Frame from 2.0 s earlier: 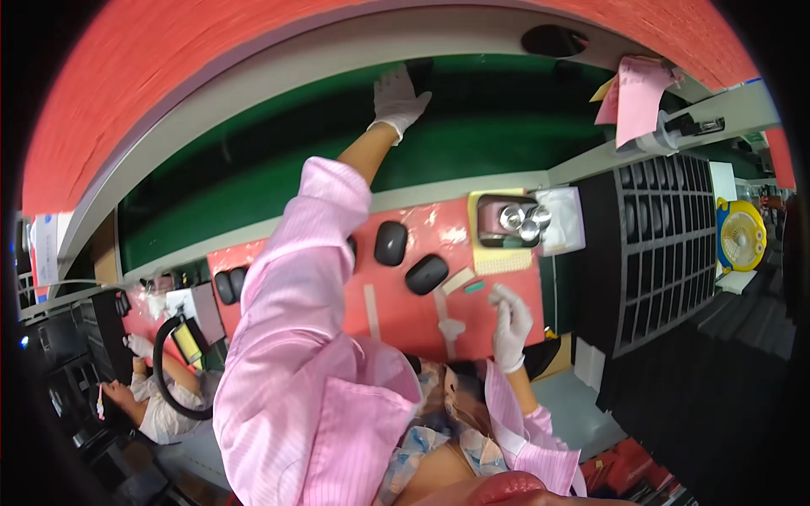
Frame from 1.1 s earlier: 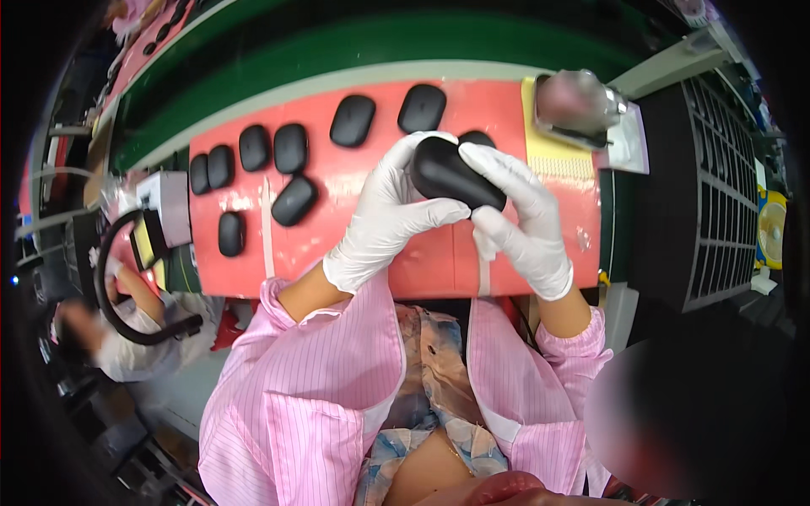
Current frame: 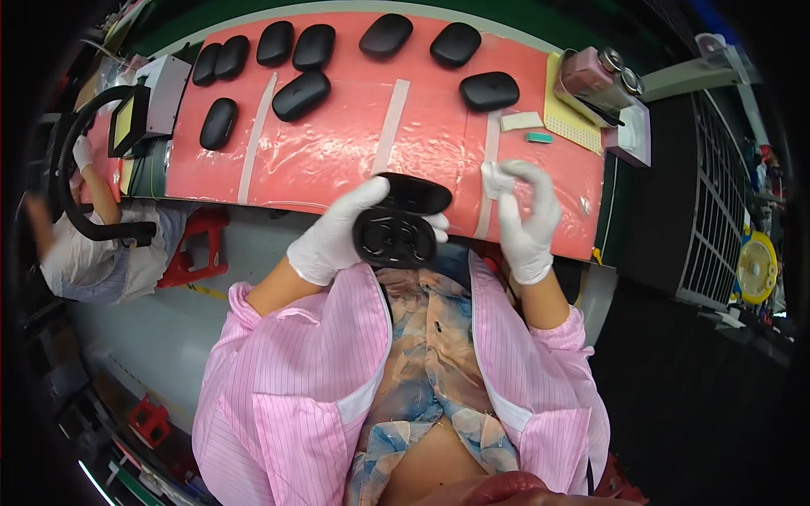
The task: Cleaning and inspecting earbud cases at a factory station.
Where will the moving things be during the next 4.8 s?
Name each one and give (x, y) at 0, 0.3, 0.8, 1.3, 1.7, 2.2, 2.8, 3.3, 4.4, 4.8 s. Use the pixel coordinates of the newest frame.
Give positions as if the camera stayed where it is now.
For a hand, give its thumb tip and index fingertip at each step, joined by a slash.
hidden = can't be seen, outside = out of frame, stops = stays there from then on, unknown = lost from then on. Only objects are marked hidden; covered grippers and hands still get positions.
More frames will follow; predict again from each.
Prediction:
black earbud case: (397, 228) (268, 251) (194, 219) (232, 259) (319, 104) (390, 113) (379, 139) (373, 114) (379, 147) (394, 175)
small white wipe: (495, 180) (493, 171) (478, 158) (565, 141) (608, 59) (424, 123) (491, 124) (465, 161) (435, 143) (448, 191)
left hand: (378, 182)/(438, 202) (219, 234)/(291, 209) (163, 229)/(171, 215) (206, 237)/(240, 236) (205, 84)/(340, 47) (312, 62)/(434, 54) (312, 102)/(410, 80) (304, 88)/(390, 63) (319, 113)/(406, 75) (332, 140)/(433, 104)
right hand: (494, 197)/(498, 170) (490, 179)/(484, 164) (472, 175)/(465, 153) (562, 141)/(562, 128) (614, 65)/(612, 57) (470, 152)/(444, 129) (499, 158)/(488, 140) (491, 159)/(485, 151) (464, 167)/(441, 151) (477, 198)/(452, 190)

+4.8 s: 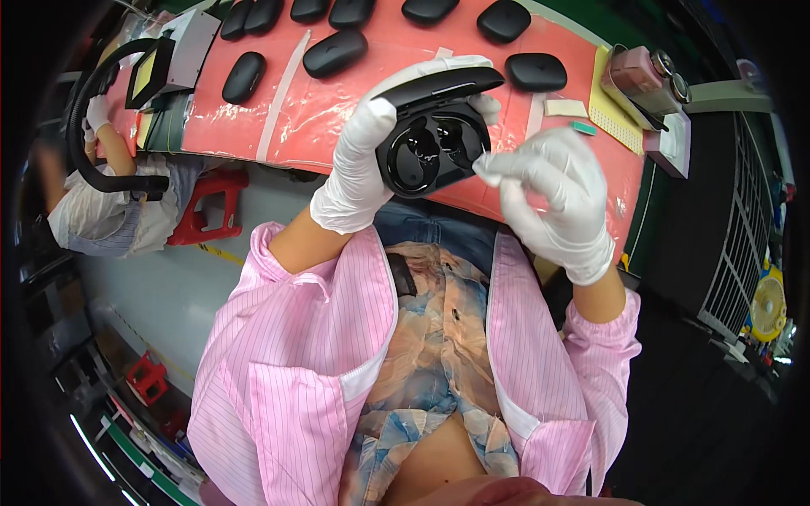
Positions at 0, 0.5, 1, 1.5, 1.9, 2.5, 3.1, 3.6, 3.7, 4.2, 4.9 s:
black earbud case: (434, 137) (430, 168) (459, 156) (470, 157) (474, 167) (495, 160) (507, 155) (515, 133) (508, 138) (495, 148) (494, 144)
small white wipe: (486, 168) (497, 155) (474, 131) (571, 109) (524, 153) (563, 149) (521, 129) (479, 142) (508, 138) (507, 145) (534, 126)
left hand: (371, 85)/(483, 70) (381, 97)/(493, 86) (433, 80)/(496, 108) (430, 69)/(510, 130) (432, 85)/(498, 124) (462, 100)/(506, 120) (477, 127)/(506, 141) (481, 163)/(496, 82) (487, 165)/(496, 81) (487, 175)/(499, 86) (463, 98)/(498, 112)
right hand: (518, 179)/(494, 165) (520, 172)/(501, 149) (502, 161)/(477, 136) (572, 135)/(567, 105) (555, 170)/(533, 153) (563, 155)/(563, 136) (535, 157)/(524, 125) (511, 170)/(500, 133) (520, 169)/(514, 130) (525, 174)/(515, 137) (538, 164)/(524, 134)

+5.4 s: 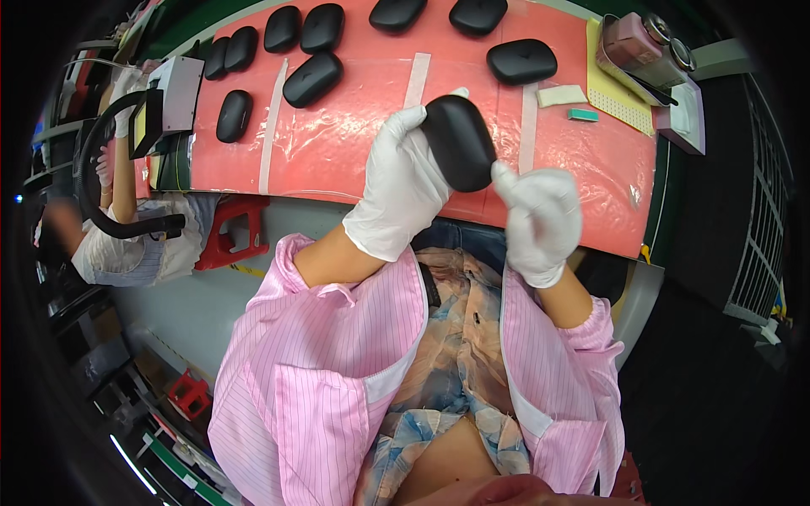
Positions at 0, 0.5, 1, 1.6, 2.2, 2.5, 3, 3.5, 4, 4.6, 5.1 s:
black earbud case: (459, 143) (447, 155) (437, 161) (506, 134) (643, 164) (643, 165) (643, 158) stops
black earbud case: hidden hidden hidden hidden outside outside (485, 123) (482, 195) (497, 173) (458, 165) (468, 168)
small white wipe: (501, 175) (465, 214) (446, 229) (478, 175) (504, 130) stops
beige eraser block: (561, 95) (561, 95) (561, 95) (561, 95) (561, 95) (561, 95) (561, 95) (561, 95) (561, 95) (561, 95) (533, 125)
left hand: (413, 96)/(463, 99) (415, 88)/(487, 114) (405, 78)/(515, 86) (506, 123)/(505, 90) outside outside (474, 163)/(495, 99) (474, 244)/(481, 155) (490, 213)/(497, 141) (446, 156)/(470, 157) (452, 147)/(476, 155)
right hand: (516, 192)/(496, 170) (496, 222)/(465, 214) (481, 237)/(445, 229) (512, 168)/(542, 114) (648, 175)/(669, 164) (650, 184)/(662, 165) (480, 197)/(515, 108) (482, 262)/(512, 162) (503, 232)/(535, 147) (579, 104)/(583, 71) (528, 143)/(526, 124)

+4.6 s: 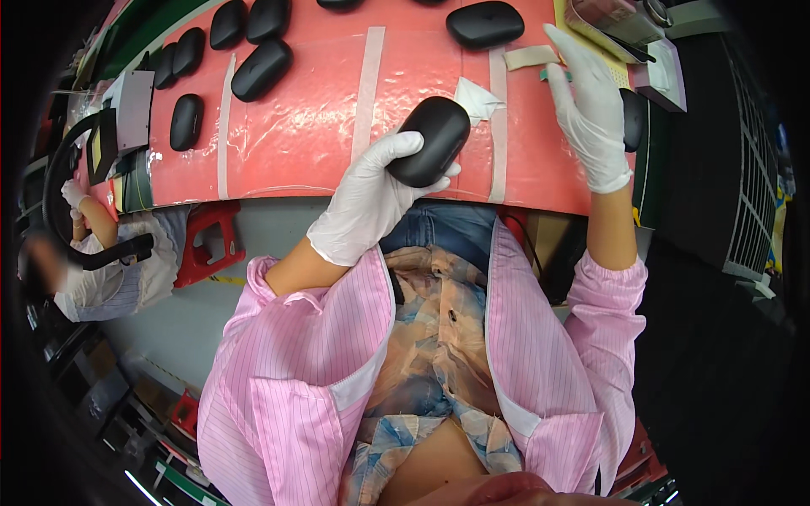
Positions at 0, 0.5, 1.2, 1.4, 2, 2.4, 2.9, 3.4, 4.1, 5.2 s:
black earbud case: (429, 140) (440, 142) (442, 142) (441, 142) (440, 156) (444, 161) (454, 162) (444, 137) (435, 138) (438, 145)
beige eraser block: (529, 57) (508, 89) (444, 151) (451, 133) (454, 159) (438, 181) (548, 41) (548, 41) (543, 47) (454, 136)
left hand: (415, 131)/(441, 130) (420, 121)/(448, 127) (431, 122)/(450, 127) (428, 121)/(446, 122) (421, 131)/(452, 141) (434, 143)/(450, 148) (467, 122)/(483, 145) (423, 111)/(458, 115) (417, 115)/(442, 124) (435, 122)/(448, 123)
right hand: (555, 65)/(557, 32) (504, 110)/(500, 88) (469, 141)/(461, 129) (464, 145)/(458, 133) (487, 158)/(476, 147) (462, 177)/(456, 170) (512, 174)/(503, 79) (549, 116)/(556, 89) (548, 44)/(549, 27) (461, 151)/(455, 145)

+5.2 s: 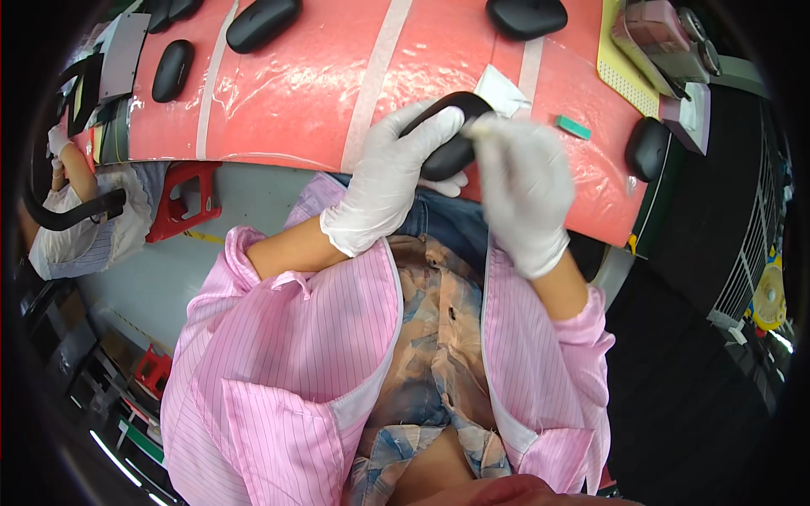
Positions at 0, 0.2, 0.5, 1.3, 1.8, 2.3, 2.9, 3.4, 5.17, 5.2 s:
black earbud case: (449, 134) (467, 144) (468, 165) (485, 158) (495, 171) (372, 200) (149, 182) (171, 162) (328, 148) (328, 149)
small white wipe: (500, 91) (500, 91) (500, 91) (500, 91) (500, 91) (500, 91) (473, 89) (484, 92) (342, 116) (341, 129)
beige eraser block: (471, 129) (531, 95) (608, 60) stops
left hand: (454, 109)/(466, 112) (459, 120)/(473, 127) (467, 120)/(488, 149) (472, 219)/(475, 129) (471, 170)/(493, 134) (212, 175)/(432, 130) (138, 196)/(151, 169) (145, 169)/(160, 152) (259, 72)/(368, 72) (261, 69)/(373, 72)
right hand: (476, 148)/(472, 140) (541, 103)/(541, 89) (524, 181)/(536, 101) (505, 217)/(530, 176) (656, 223)/(660, 219) (617, 186)/(633, 168) (496, 104)/(486, 83) (505, 105)/(490, 79) (396, 141)/(346, 131) (396, 147)/(345, 137)

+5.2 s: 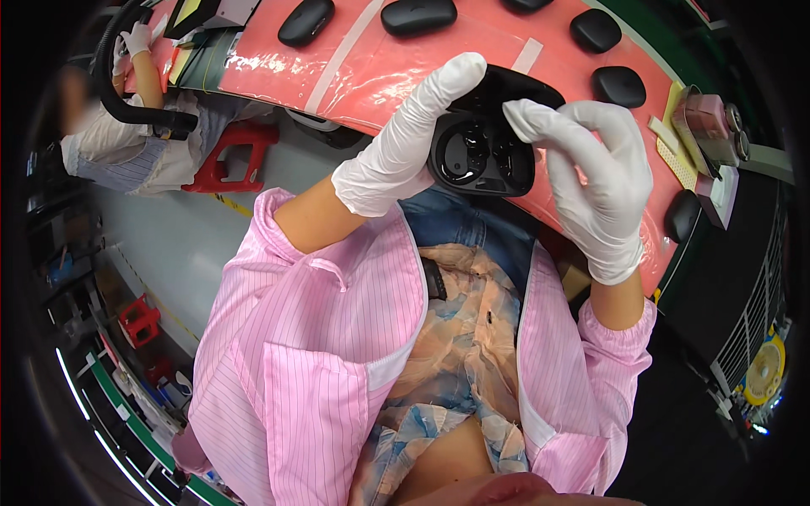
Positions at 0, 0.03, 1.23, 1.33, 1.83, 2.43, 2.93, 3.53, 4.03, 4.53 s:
black earbud case: (487, 137) (488, 136) (521, 156) (517, 165) (529, 150) (534, 153) (533, 159) (548, 157) (564, 175) (544, 162)
small white wipe: (516, 116) (515, 125) (572, 118) (521, 99) (622, 146) (606, 139) (508, 171) (590, 155) stops
left hand: (465, 56)/(526, 94) (470, 54)/(531, 95) (484, 61)/(554, 117) (487, 64)/(553, 122) (526, 111)/(547, 121) (527, 118)/(550, 136) (512, 123)/(541, 149) (536, 179)/(552, 92) (553, 191)/(578, 101) (555, 188)/(560, 98)
right hand: (530, 151)/(511, 128) (530, 155)/(512, 132) (587, 153)/(584, 121) (565, 148)/(544, 108) (615, 163)/(617, 143) (600, 160)/(601, 129) (534, 192)/(528, 166) (585, 173)/(581, 143) (573, 182)/(568, 156) (592, 179)/(593, 143)

